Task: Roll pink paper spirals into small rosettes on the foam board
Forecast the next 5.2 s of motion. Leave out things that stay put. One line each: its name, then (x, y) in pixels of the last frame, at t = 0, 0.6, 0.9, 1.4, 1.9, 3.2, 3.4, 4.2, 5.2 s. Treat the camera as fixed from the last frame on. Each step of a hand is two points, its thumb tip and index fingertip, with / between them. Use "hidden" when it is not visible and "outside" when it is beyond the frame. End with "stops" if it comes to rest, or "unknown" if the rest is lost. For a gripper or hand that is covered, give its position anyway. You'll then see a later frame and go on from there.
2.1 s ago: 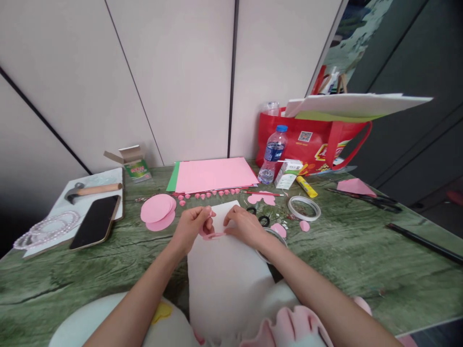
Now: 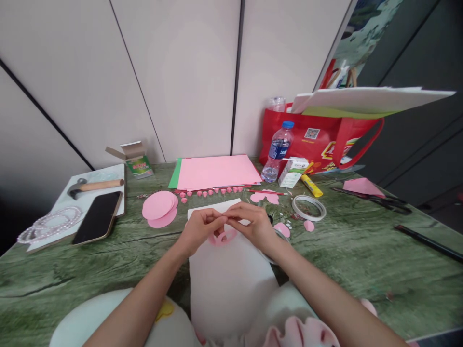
pink paper spiral: (223, 233) (225, 232) (228, 228) (230, 227) (231, 227) (234, 211) (234, 211) (228, 225) (229, 225)
left hand: (228, 218)/(226, 225) (228, 216)/(228, 227) (228, 218)/(233, 222) (229, 216)/(228, 223) (228, 215)/(227, 222) (263, 284)/(277, 277) (263, 281)/(277, 264) (227, 212)/(226, 217) (229, 216)/(226, 214)
right hand: (228, 220)/(223, 218) (227, 218)/(225, 217) (230, 217)/(225, 216) (232, 213)/(232, 209) (232, 212)/(234, 210) (240, 203)/(242, 200) (240, 204)/(242, 201) (231, 213)/(230, 209) (233, 211)/(230, 205)

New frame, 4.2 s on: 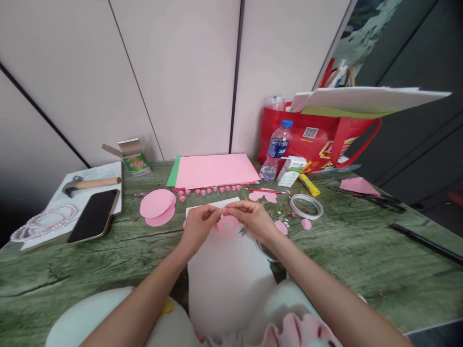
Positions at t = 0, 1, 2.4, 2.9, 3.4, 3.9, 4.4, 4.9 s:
left hand: (226, 211)/(225, 216) (228, 214)/(224, 212) (232, 217)/(227, 215) stops

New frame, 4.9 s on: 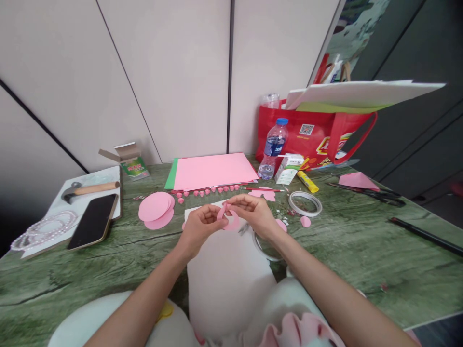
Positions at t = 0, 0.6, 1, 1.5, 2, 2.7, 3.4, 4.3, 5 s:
pink paper spiral: (229, 219) (231, 221) (231, 219) (232, 221) (233, 223) (231, 223) (226, 212) (227, 209) (228, 218)
left hand: (229, 221)/(227, 215) (231, 223)/(229, 218) (229, 222)/(228, 215) (229, 222)/(227, 218) (229, 219)/(230, 218) (227, 215)/(229, 219) (218, 208)/(218, 210) (228, 219)/(222, 209) (230, 222)/(227, 216)
right hand: (231, 209)/(229, 204) (229, 213)/(235, 207) (230, 209)/(228, 204) (229, 213)/(233, 203) (229, 214)/(232, 209) (227, 221)/(230, 210) (227, 219)/(225, 209) (230, 210)/(235, 202) (227, 210)/(223, 210)

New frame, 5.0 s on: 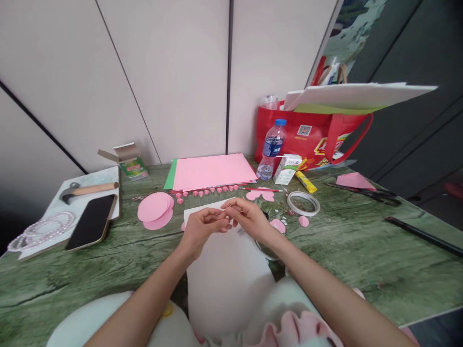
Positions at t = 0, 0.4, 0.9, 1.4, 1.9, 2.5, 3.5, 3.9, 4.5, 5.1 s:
left hand: (230, 221)/(226, 216) (221, 213)/(220, 211) (219, 210)/(217, 210) (223, 211)/(220, 207) (224, 213)/(222, 208) (225, 214)/(224, 209) (226, 218)/(228, 218) (224, 216)/(227, 214) (226, 215)/(223, 207) (227, 215)/(224, 208)
right hand: (226, 210)/(222, 210) (228, 215)/(215, 208) (217, 219)/(215, 225) (223, 210)/(224, 216) (225, 212)/(224, 214) (227, 211)/(225, 216) (229, 217)/(227, 220) (227, 216)/(227, 219) (225, 212)/(227, 215) (224, 214)/(226, 217)

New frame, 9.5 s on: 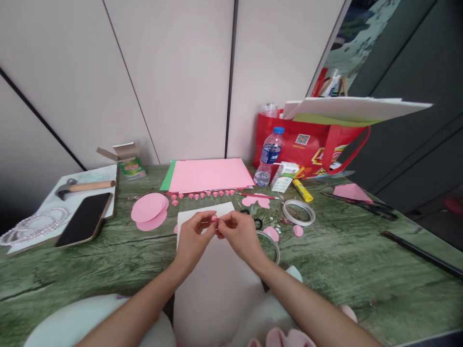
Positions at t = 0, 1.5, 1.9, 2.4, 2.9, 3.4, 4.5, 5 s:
pink paper spiral: (215, 220) (217, 225) (215, 224) (212, 216) (209, 212) (204, 210) (200, 206) (196, 205)
thin roll of white tape: (264, 249) (264, 249) (264, 249) (264, 249) (255, 242) (218, 230) (208, 226) (207, 226)
left hand: (219, 222)/(218, 214) (219, 226)/(222, 220) (218, 226)/(220, 217) (213, 217)/(213, 212) (210, 215)/(211, 210) (205, 211)/(205, 205) (201, 208)/(201, 199) (197, 205)/(196, 197)
right hand: (218, 221)/(218, 227) (219, 227)/(219, 231) (218, 227)/(219, 231) (240, 222)/(233, 221) (250, 228)/(244, 229) (227, 221)/(228, 215) (222, 226)/(212, 223) (221, 222)/(218, 219)

